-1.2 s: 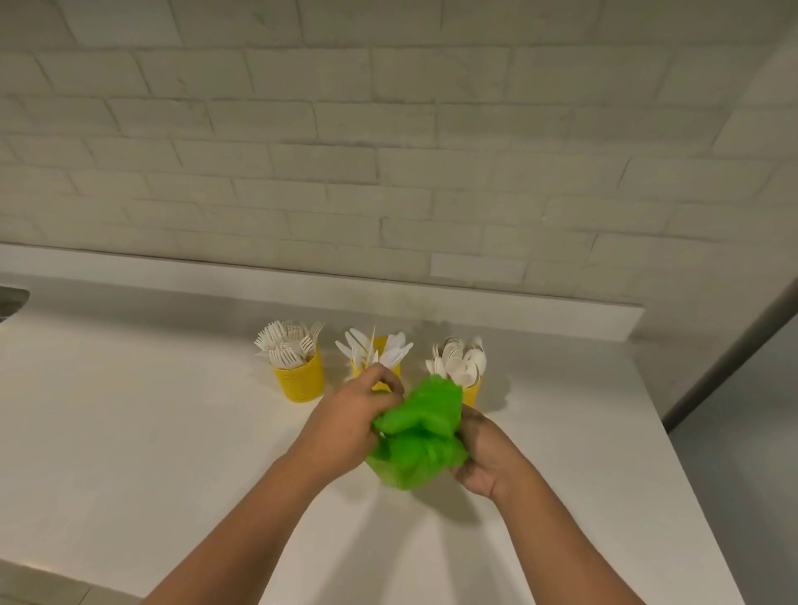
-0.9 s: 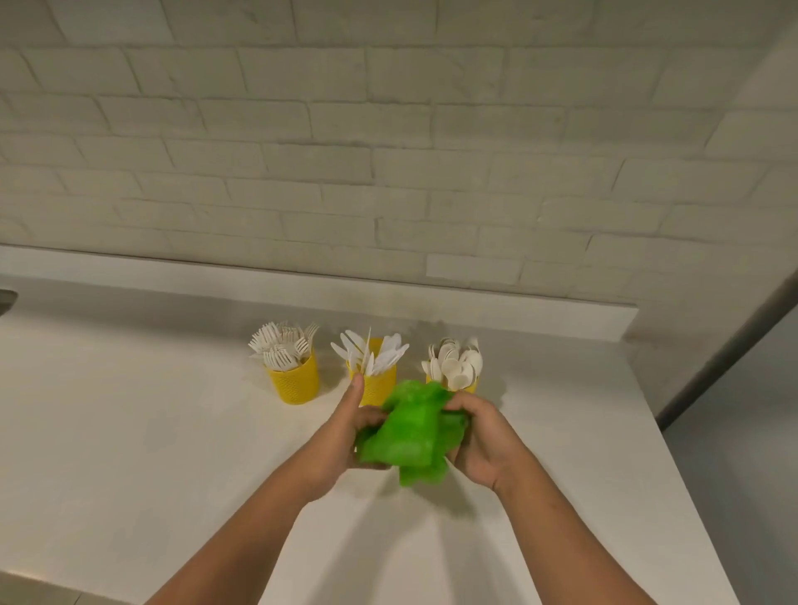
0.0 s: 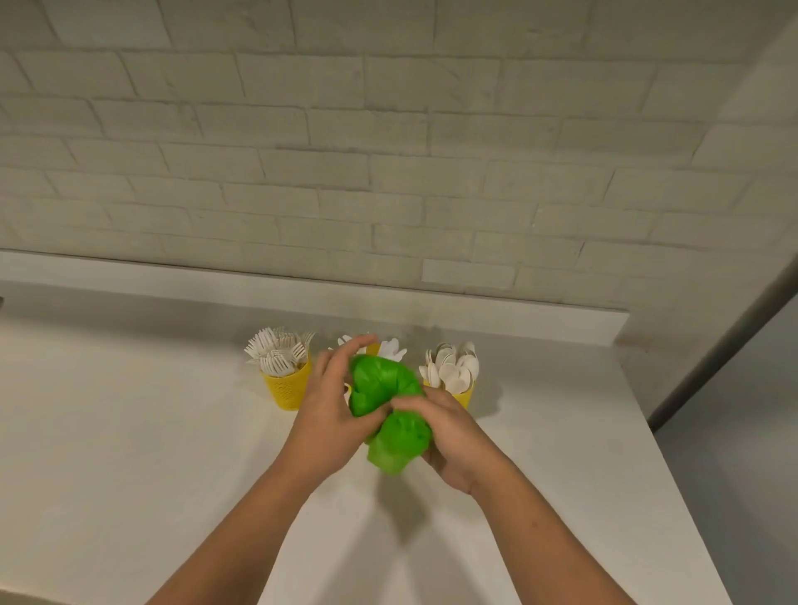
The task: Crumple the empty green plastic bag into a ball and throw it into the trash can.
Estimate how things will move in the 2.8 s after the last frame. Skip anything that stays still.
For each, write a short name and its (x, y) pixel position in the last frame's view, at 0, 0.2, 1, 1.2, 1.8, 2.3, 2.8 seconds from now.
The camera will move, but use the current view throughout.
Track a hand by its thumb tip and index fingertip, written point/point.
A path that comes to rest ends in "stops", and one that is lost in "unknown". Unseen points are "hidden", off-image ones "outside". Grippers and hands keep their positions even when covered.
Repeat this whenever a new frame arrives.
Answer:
green plastic bag: (390, 412) (382, 415) (300, 451) (321, 484) outside outside outside
left hand: (389, 405)/(378, 340) (379, 404)/(372, 377) (301, 446)/(312, 407) (318, 477)/(325, 446) outside outside outside
right hand: (394, 396)/(375, 389) (390, 391)/(370, 387) (312, 441)/(315, 427) (327, 485)/(351, 458) outside outside outside

